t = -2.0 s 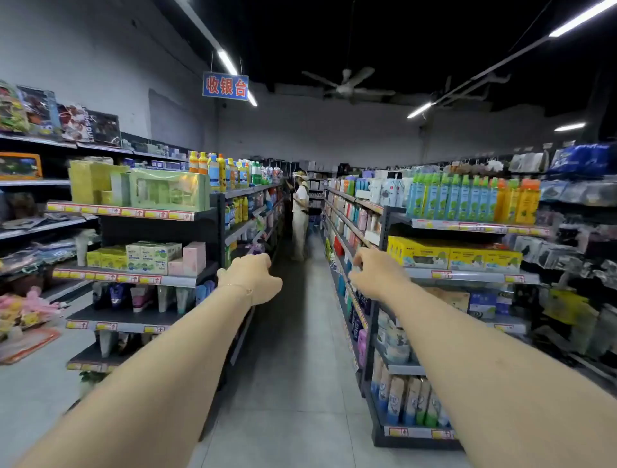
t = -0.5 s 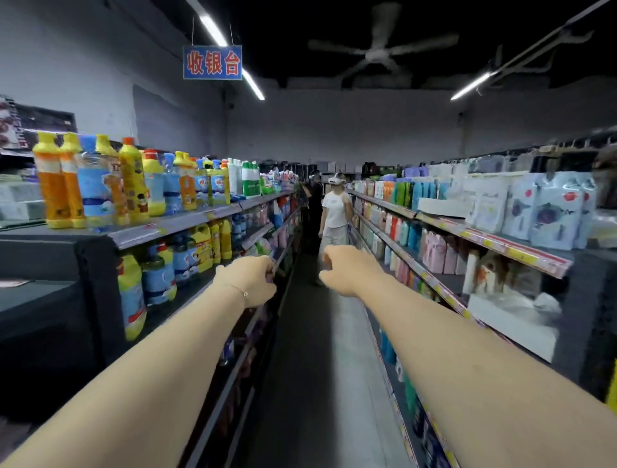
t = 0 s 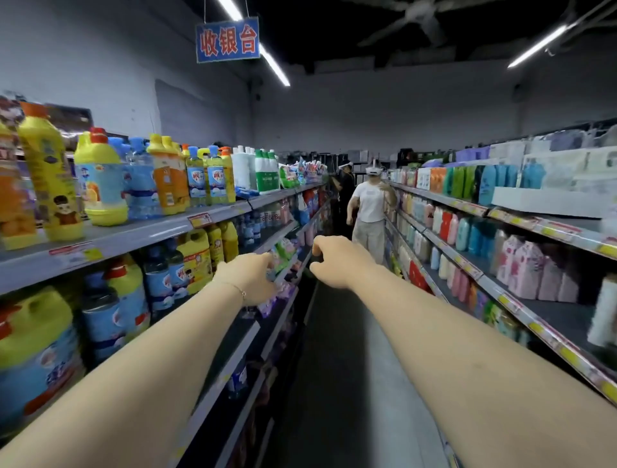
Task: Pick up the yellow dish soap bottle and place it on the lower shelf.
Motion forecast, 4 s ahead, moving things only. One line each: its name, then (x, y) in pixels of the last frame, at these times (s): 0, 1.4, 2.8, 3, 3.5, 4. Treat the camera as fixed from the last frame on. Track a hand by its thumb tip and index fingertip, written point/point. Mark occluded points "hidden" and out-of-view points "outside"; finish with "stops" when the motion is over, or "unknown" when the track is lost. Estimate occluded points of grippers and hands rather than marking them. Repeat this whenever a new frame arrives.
yellow dish soap jug with orange pump: (228, 176) (228, 176) (222, 173) (230, 171) (251, 165) (248, 183)
left hand: (275, 282)/(274, 265) (228, 188)/(224, 189) (223, 194)/(211, 175) (225, 192)/(215, 174) (254, 175)/(235, 166) (259, 196)/(238, 185)
right hand: (312, 261)/(313, 252) (232, 191)/(234, 192) (220, 181)/(224, 177) (228, 176)/(231, 172) (258, 166)/(253, 166) (261, 184)/(247, 182)

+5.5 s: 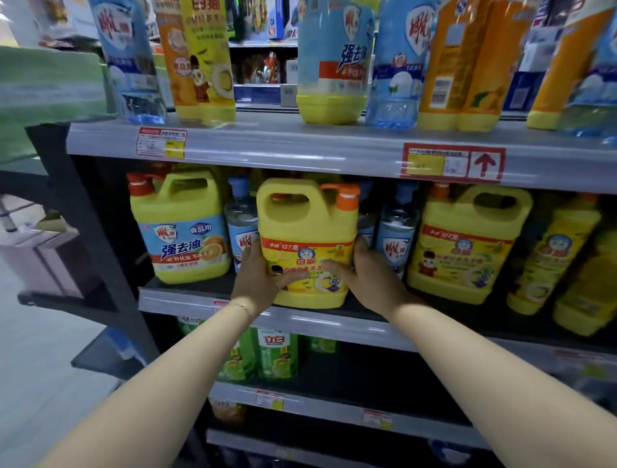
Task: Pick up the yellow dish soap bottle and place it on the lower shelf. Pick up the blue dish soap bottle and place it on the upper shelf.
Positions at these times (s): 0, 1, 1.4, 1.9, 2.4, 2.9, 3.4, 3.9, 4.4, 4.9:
yellow jug with blue label and red pump: (181, 228) (181, 228) (181, 228) (183, 224) (173, 232) (196, 237) (378, 251) (478, 258) (474, 260) (470, 258)
left hand: (310, 270)/(279, 236) (226, 280)/(216, 265) (151, 271)/(139, 259) (182, 247)/(154, 219) (166, 258)/(137, 229) (170, 272)/(154, 230) (357, 286)/(334, 247) (468, 287)/(448, 239) (467, 286)/(444, 248) (495, 290)/(465, 288)
right hand: (320, 260)/(341, 245) (258, 283)/(252, 270) (193, 281)/(196, 267) (180, 248)/(221, 210) (174, 256)/(209, 234) (200, 272)/(206, 245) (376, 284)/(401, 255) (488, 287)/(493, 257) (489, 285)/(494, 255) (517, 284)/(548, 298)

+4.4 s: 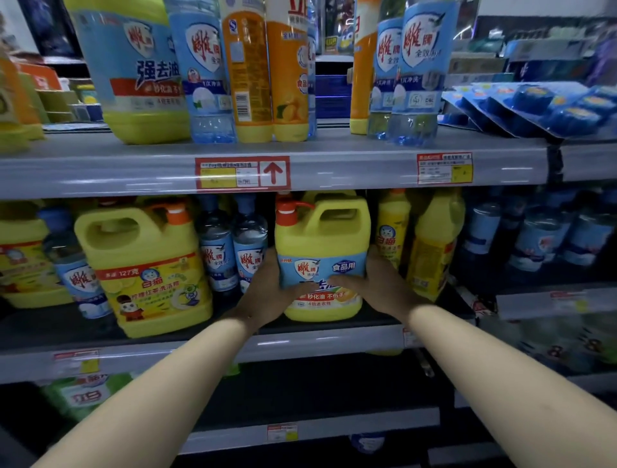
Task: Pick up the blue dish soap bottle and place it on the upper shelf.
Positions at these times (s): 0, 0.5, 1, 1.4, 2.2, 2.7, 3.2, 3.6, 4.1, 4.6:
yellow dish soap jug with orange pump: (436, 246) (436, 246) (436, 246) (437, 236) (408, 272) (237, 281) outside outside outside outside
left hand: (316, 285)/(296, 251) (327, 286)/(306, 288) (441, 283)/(420, 260) (456, 256)/(416, 243) (393, 294)/(379, 260) (212, 314)/(214, 282) outside outside outside outside
right hand: (327, 281)/(342, 251) (351, 276)/(378, 284) (440, 273)/(451, 273) (458, 266)/(471, 269) (415, 311)/(420, 244) (249, 316)/(267, 253) (27, 335)/(78, 263) outside/(32, 271) outside/(46, 274) (33, 265)/(46, 232)

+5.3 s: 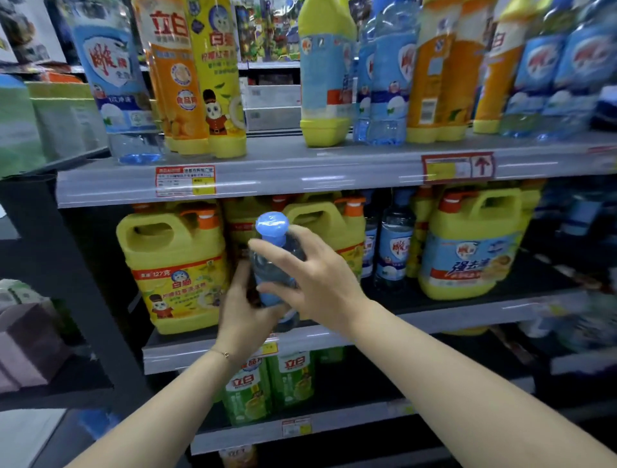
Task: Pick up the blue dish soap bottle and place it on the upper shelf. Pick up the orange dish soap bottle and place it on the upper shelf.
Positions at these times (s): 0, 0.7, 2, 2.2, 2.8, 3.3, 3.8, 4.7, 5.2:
clear blue dish soap bottle: (277, 272) (353, 268) (342, 83) (339, 46) (346, 56) stops
clear blue dish soap bottle: (395, 239) (392, 241) outside (400, 39) (398, 59) stops
orange dish soap bottle with yellow cap: (431, 72) (431, 72) (431, 72) (431, 72) (431, 72) (438, 38) (431, 51) (462, 42) outside
orange dish soap bottle with yellow cap: (465, 69) (465, 69) (465, 69) (465, 69) (465, 69) (468, 48) (478, 56) (526, 25) outside
left hand: (291, 295)/(276, 253) (376, 285)/(354, 257) unknown
right hand: (262, 278)/(258, 238) (376, 226)/(399, 200) outside (371, 1)/outside (453, 24)/outside (442, 98)/(474, 67) (450, 100)/(471, 79) (476, 83)/(496, 60) outside

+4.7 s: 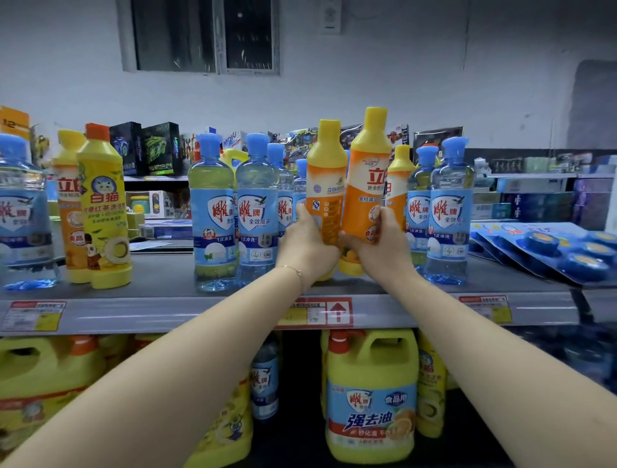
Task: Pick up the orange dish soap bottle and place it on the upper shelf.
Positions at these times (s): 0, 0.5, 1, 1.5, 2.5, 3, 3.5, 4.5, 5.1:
orange dish soap bottle with yellow cap: (326, 198) (262, 161) outside outside (86, 208) (91, 216) stops
orange dish soap bottle with yellow cap: (365, 191) (305, 136) (66, 149) (146, 206) (155, 206) stops
clear blue dish soap bottle: (21, 214) (21, 214) (21, 214) (21, 214) (21, 214) (21, 211) outside (283, 167) (321, 209)
slim yellow bottle with orange cap: (104, 206) (104, 206) (104, 206) (104, 206) (76, 205) (74, 203) (45, 181) (329, 167) (404, 202)
left hand: (334, 246)/(317, 215) (293, 202)/(257, 177) (12, 197)/outside outside (76, 224)/(36, 190) (23, 228)/outside outside (304, 224)/(273, 210) (343, 237)/(309, 226)
right hand: (337, 231)/(360, 212) (289, 186)/(318, 172) (70, 191)/(121, 186) (138, 224)/(171, 217) (88, 254)/(119, 238) (92, 259)/(125, 241) (69, 241)/(114, 211) (322, 219)/(352, 207) (389, 243)/(421, 230)

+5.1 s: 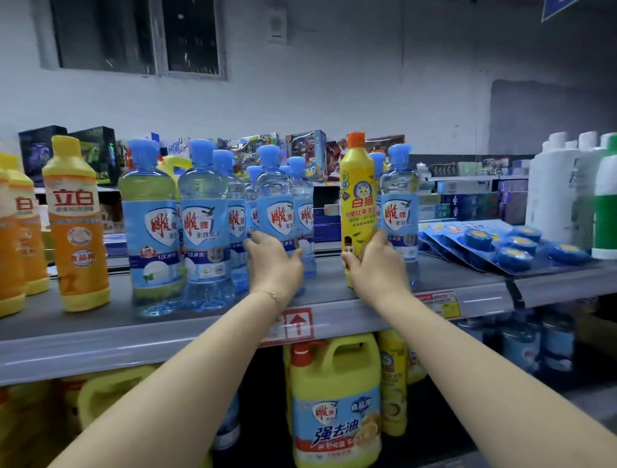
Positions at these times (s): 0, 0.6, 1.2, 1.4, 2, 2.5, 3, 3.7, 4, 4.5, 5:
slim yellow bottle with orange cap: (358, 207) (372, 207) (428, 180) (471, 166) (438, 207) (460, 209) stops
clear blue dish soap bottle: (373, 208) (373, 208) (373, 208) (373, 208) (373, 208) (373, 208) (374, 212) (359, 205) (339, 186) (245, 209) (253, 209)
clear blue dish soap bottle: (400, 212) (400, 212) (400, 212) (400, 212) (400, 212) (400, 212) (395, 212) (414, 203) (375, 202) (306, 214) (305, 213)
left hand: (300, 245)/(264, 235) (290, 250)/(262, 212) (385, 253)/(368, 233) (392, 253)/(372, 238) (400, 270)/(369, 246) (371, 233)/(354, 234) (379, 241)/(370, 235) (373, 222)/(344, 216) (356, 216)/(320, 203) (276, 236)/(233, 224) (271, 232)/(235, 228)
right hand: (346, 248)/(375, 233) (351, 248)/(385, 222) (384, 235)/(411, 210) (422, 220)/(450, 201) (413, 243)/(436, 228) (391, 236)/(418, 225) (384, 240)/(412, 242) (393, 240)/(413, 235) (357, 240)/(372, 231) (296, 253)/(323, 228) (297, 253)/(322, 228)

